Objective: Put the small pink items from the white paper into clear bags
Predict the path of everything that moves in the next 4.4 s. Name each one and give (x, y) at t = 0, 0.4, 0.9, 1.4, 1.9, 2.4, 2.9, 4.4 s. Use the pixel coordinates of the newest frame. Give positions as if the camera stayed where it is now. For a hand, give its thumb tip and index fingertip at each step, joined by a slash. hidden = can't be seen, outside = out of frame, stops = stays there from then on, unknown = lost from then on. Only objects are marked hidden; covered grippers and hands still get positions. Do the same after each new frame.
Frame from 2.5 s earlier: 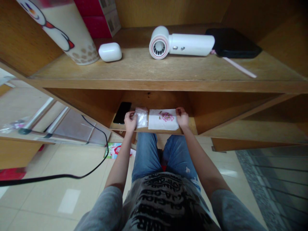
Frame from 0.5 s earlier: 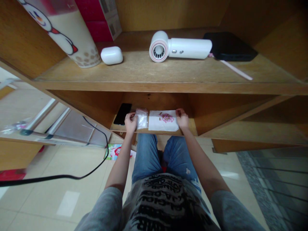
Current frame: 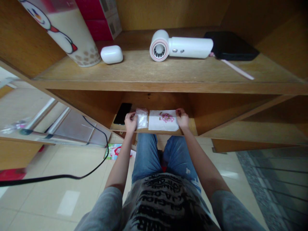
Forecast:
small clear zip bag: (142, 119) (142, 119) (142, 119) (142, 119) (142, 119) (141, 118) (153, 118) (162, 119)
left hand: (136, 116)/(136, 113) (136, 116)/(136, 113) (136, 116)/(136, 113) (135, 116)/(135, 114) (135, 116)/(135, 115) (135, 115)/(136, 113) (150, 113)/(151, 112) (167, 127)/(163, 112)
right hand: (177, 111)/(176, 110) (177, 111)/(176, 110) (177, 111)/(176, 110) (177, 111)/(176, 111) (178, 111)/(177, 110) (177, 110)/(177, 110) (167, 114)/(166, 114) (165, 121)/(165, 124)

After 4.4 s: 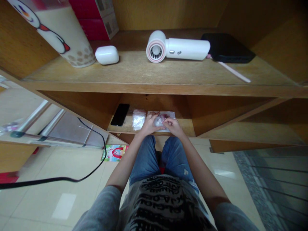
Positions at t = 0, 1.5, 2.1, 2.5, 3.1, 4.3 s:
left hand: (164, 129)/(161, 113) (164, 128)/(160, 119) stops

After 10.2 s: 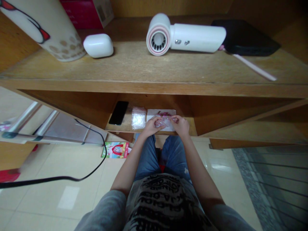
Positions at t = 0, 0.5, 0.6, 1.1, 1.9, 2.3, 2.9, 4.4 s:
left hand: (165, 127)/(163, 120) (164, 126)/(162, 118) (165, 125)/(162, 117) (159, 113)/(159, 109) (162, 116)/(161, 118) (165, 117)/(163, 117) (166, 116)/(165, 117) (163, 116)/(164, 118)
right hand: (170, 118)/(171, 119) (165, 125)/(166, 125) (166, 124)/(166, 124) (172, 119)/(170, 118) (171, 118)/(171, 111) (172, 118)/(173, 112) (173, 116)/(168, 119) (168, 116)/(164, 117)

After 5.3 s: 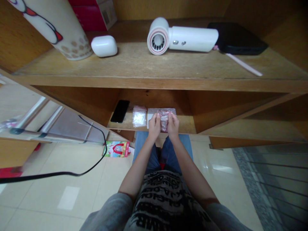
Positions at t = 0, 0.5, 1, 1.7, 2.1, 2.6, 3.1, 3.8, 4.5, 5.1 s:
small clear zip bag: (164, 121) (151, 113) (154, 100) stops
small clear zip bag: (140, 116) (140, 116) (140, 116) (138, 115) (139, 115) (153, 117) (158, 120) (162, 120) (164, 120) (165, 121)
left hand: (159, 114)/(162, 118) (147, 108)/(149, 114) (136, 116)/(136, 116) (144, 120)/(138, 116) (143, 120)/(137, 115) (152, 123)/(150, 116) (154, 126)/(156, 118) (167, 127)/(163, 114) (165, 125)/(164, 115) (167, 127)/(163, 115)
right hand: (170, 114)/(164, 116) (157, 113)/(157, 113) (158, 100)/(158, 102) (155, 106)/(155, 107) (164, 108)/(162, 108) (165, 114)/(164, 113) (162, 120)/(163, 119) (164, 122)/(165, 121) (164, 122)/(164, 123) (174, 118)/(174, 118)

